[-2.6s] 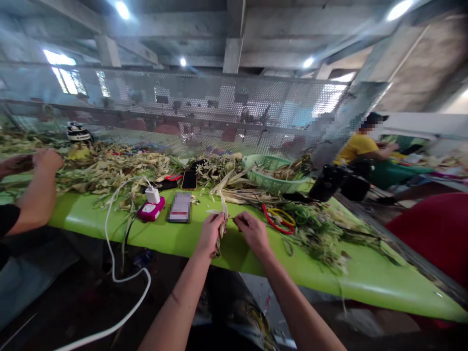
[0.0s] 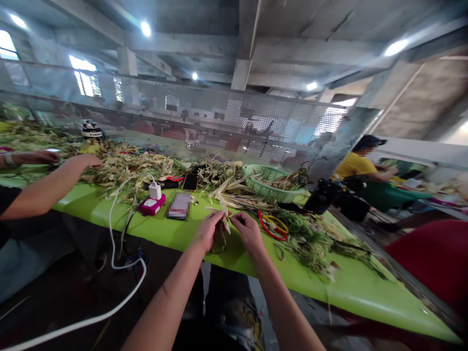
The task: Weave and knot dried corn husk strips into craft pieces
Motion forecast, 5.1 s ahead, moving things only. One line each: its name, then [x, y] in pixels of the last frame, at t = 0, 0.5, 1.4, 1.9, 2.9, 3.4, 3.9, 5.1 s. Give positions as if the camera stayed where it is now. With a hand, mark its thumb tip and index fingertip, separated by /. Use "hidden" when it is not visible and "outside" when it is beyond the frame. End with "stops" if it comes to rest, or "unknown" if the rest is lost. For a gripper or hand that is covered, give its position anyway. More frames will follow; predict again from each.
knotted corn husk bundle: [224, 220] [223, 220] [218, 220] [232, 219] [224, 219] [230, 219] [236, 229] [223, 220]
left hand: [225, 212]/[229, 214] [222, 210]/[225, 212] [221, 209]/[222, 216] [233, 218]/[235, 227] [224, 211]/[229, 216] [233, 222]/[235, 223] [241, 231]/[241, 235] [225, 212]/[227, 211]
right hand: [230, 217]/[232, 221] [232, 216]/[235, 217] [225, 222]/[232, 231] [234, 215]/[233, 219] [227, 220]/[229, 223] [231, 219]/[230, 214] [235, 218]/[236, 220] [234, 217]/[236, 216]

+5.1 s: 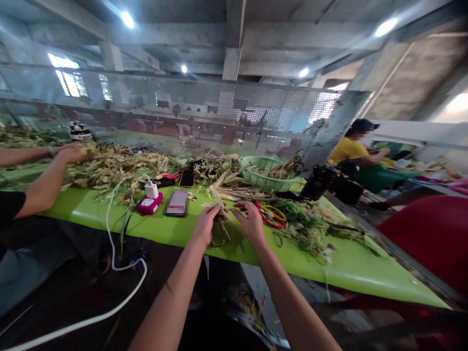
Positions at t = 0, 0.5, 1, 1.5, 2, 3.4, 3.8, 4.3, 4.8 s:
knotted corn husk bundle: [222, 214] [222, 214] [225, 210] [231, 213] [232, 212] [230, 212] [234, 212] [225, 211] [223, 212]
left hand: [222, 205]/[225, 204] [223, 206]/[225, 206] [225, 206]/[227, 206] [234, 212]/[235, 215] [235, 213]/[234, 213] [232, 212]/[232, 215] [236, 214]/[238, 218] [225, 205]/[227, 208] [223, 205]/[223, 209]
right hand: [232, 209]/[234, 208] [228, 211]/[230, 218] [231, 207]/[226, 211] [236, 206]/[238, 211] [235, 207]/[234, 211] [233, 209]/[233, 208] [239, 204]/[239, 208] [228, 212]/[229, 214] [225, 215]/[228, 215]

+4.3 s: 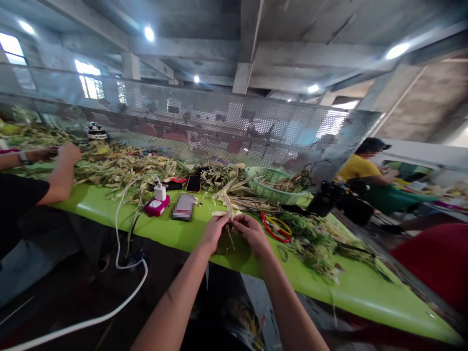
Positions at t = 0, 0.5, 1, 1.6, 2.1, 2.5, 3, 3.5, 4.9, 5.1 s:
left hand: [232, 213]/[233, 217] [229, 213]/[229, 217] [228, 213]/[228, 217] [237, 217]/[235, 226] unknown

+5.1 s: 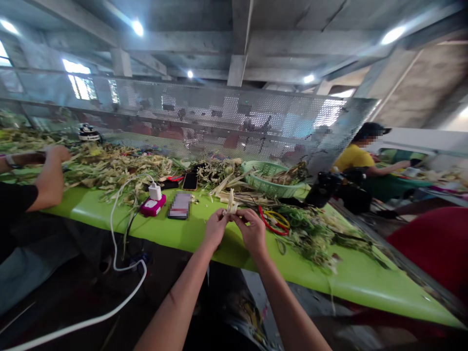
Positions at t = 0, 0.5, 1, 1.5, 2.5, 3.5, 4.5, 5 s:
right hand: [234, 216]/[233, 216] [236, 213]/[237, 212] [237, 214]/[233, 213] [244, 208]/[239, 208] [234, 216]/[233, 217] [235, 215]/[235, 217] stops

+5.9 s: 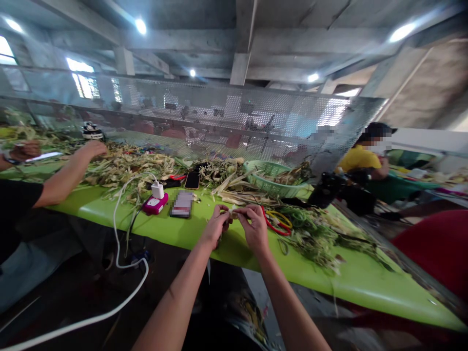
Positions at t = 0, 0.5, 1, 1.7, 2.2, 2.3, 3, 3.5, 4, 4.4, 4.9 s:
left hand: [231, 211]/[227, 211] [235, 212]/[231, 212] [234, 212]/[230, 212] [233, 212]/[230, 212] [239, 218]/[234, 215] [241, 219]/[235, 217] [232, 209]/[228, 212] [236, 213]/[235, 215] [233, 213]/[231, 216] stops
right hand: [239, 213]/[235, 211] [239, 214]/[239, 215] [240, 213]/[238, 212] [245, 211]/[247, 207] [241, 212]/[242, 218] [241, 213]/[243, 218] [242, 211]/[243, 215] [242, 210]/[243, 210] stops

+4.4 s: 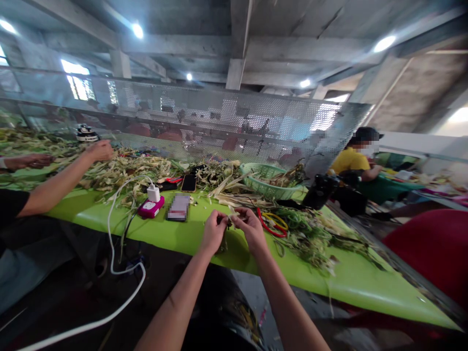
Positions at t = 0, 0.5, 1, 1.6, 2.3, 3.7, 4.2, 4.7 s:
left hand: [228, 217]/[227, 219] [230, 219]/[230, 221] [229, 219]/[228, 221] [228, 214]/[232, 215] [228, 214]/[229, 217] [235, 222]/[239, 223] [234, 219]/[237, 223] [224, 212]/[229, 207]
right hand: [233, 216]/[235, 211] [236, 214]/[238, 213] [239, 213]/[239, 212] [238, 213]/[236, 210] [232, 216]/[234, 222] [234, 216]/[233, 216] [241, 212]/[241, 209] [228, 218]/[230, 219]

